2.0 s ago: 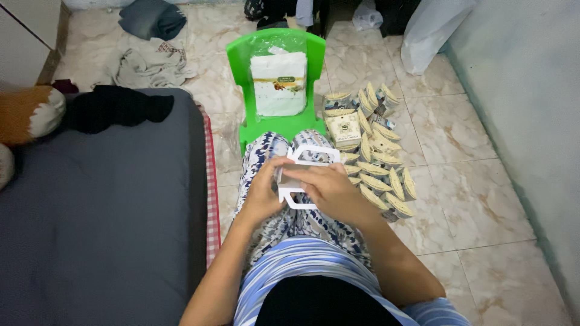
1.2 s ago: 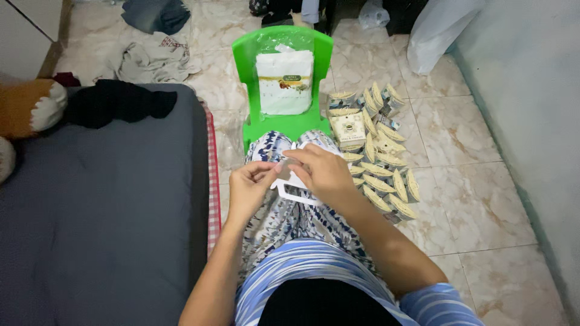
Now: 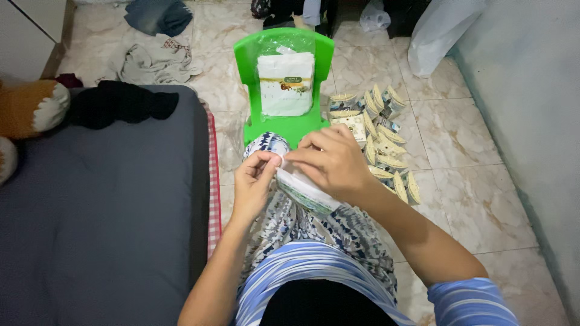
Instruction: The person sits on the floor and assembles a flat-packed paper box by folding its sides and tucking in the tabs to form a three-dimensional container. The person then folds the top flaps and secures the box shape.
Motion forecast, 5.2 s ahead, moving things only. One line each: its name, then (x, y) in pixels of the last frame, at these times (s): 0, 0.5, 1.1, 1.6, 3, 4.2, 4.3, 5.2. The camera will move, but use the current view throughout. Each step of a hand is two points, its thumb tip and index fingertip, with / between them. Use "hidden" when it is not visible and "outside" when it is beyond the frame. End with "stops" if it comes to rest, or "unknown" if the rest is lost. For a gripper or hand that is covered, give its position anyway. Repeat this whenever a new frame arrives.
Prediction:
white and green paper box with handles: (306, 186) (306, 183) (305, 168) (290, 155) (331, 202) (333, 199) (337, 194) (339, 164)
left hand: (277, 161)/(280, 163) (280, 159)/(283, 160) (269, 160)/(271, 161) (262, 165)/(259, 164) (324, 167)/(326, 160) (321, 161)/(323, 161) (319, 156)/(318, 155) (310, 155)/(308, 152)
right hand: (297, 169)/(291, 158) (292, 168)/(294, 159) (309, 103)/(306, 94) (316, 150)/(327, 150) (339, 165)/(338, 157) (336, 161)/(336, 153) (338, 156)/(338, 141) (317, 157)/(320, 148)

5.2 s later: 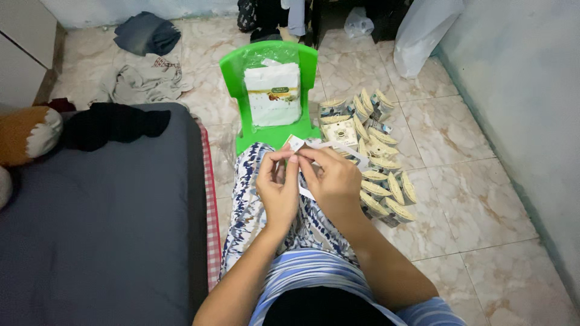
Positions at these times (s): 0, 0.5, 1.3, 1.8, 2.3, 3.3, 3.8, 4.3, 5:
white and green paper box with handles: (322, 165) (325, 170) (286, 182) (286, 175) (305, 156) (311, 165) (312, 177) (313, 181) (286, 177)
left hand: (295, 159)/(293, 155) (293, 160)/(291, 159) (276, 146)/(275, 144) (262, 112)/(285, 111) (282, 171)/(258, 153) (284, 183)/(295, 150) (288, 171)/(276, 160) (291, 167)/(284, 152) (276, 169)/(276, 164)
right hand: (300, 159)/(303, 151) (297, 161)/(302, 158) (319, 189)/(306, 141) (307, 185)/(319, 127) (323, 178)/(341, 145) (333, 178)/(334, 153) (334, 168)/(350, 142) (333, 171)/(335, 162) (278, 172)/(279, 161)

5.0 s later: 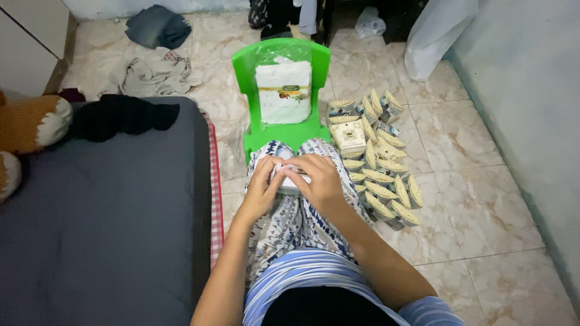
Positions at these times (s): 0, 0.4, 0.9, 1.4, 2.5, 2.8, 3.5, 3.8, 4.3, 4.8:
white and green paper box with handles: (294, 179) (291, 181) (290, 182) (289, 182) (289, 183) (290, 184) (290, 164) (290, 168) (301, 169) (300, 168)
left hand: (284, 171)/(284, 165) (278, 169)/(274, 166) (276, 167)/(274, 162) (275, 166)/(273, 160) (267, 164)/(273, 154) (276, 167)/(277, 158) (259, 163)/(258, 160) (265, 165)/(255, 154) (306, 160)/(305, 155) (308, 157)/(306, 159)
right hand: (287, 174)/(288, 163) (288, 167)/(288, 163) (285, 164)/(284, 160) (282, 163)/(283, 158) (280, 164)/(292, 150) (285, 165)/(291, 152) (308, 160)/(316, 132) (309, 160)/(313, 143) (314, 164)/(315, 156) (315, 163)/(317, 158)

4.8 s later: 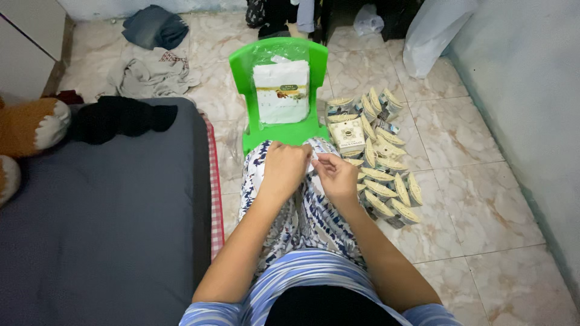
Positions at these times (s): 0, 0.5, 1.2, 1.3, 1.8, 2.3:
white and green paper box with handles: (300, 167) (303, 167) (299, 174) (300, 173) (325, 156) (366, 120)
left hand: (308, 156)/(305, 158) (307, 160)/(305, 161) (303, 162)/(298, 162) (305, 163)/(300, 163) (337, 151)/(332, 148) (363, 132)/(345, 75)
right hand: (315, 162)/(316, 157) (315, 162)/(317, 156) (314, 167)/(316, 160) (314, 167)/(317, 160) (332, 171)/(345, 131) (371, 136)/(383, 108)

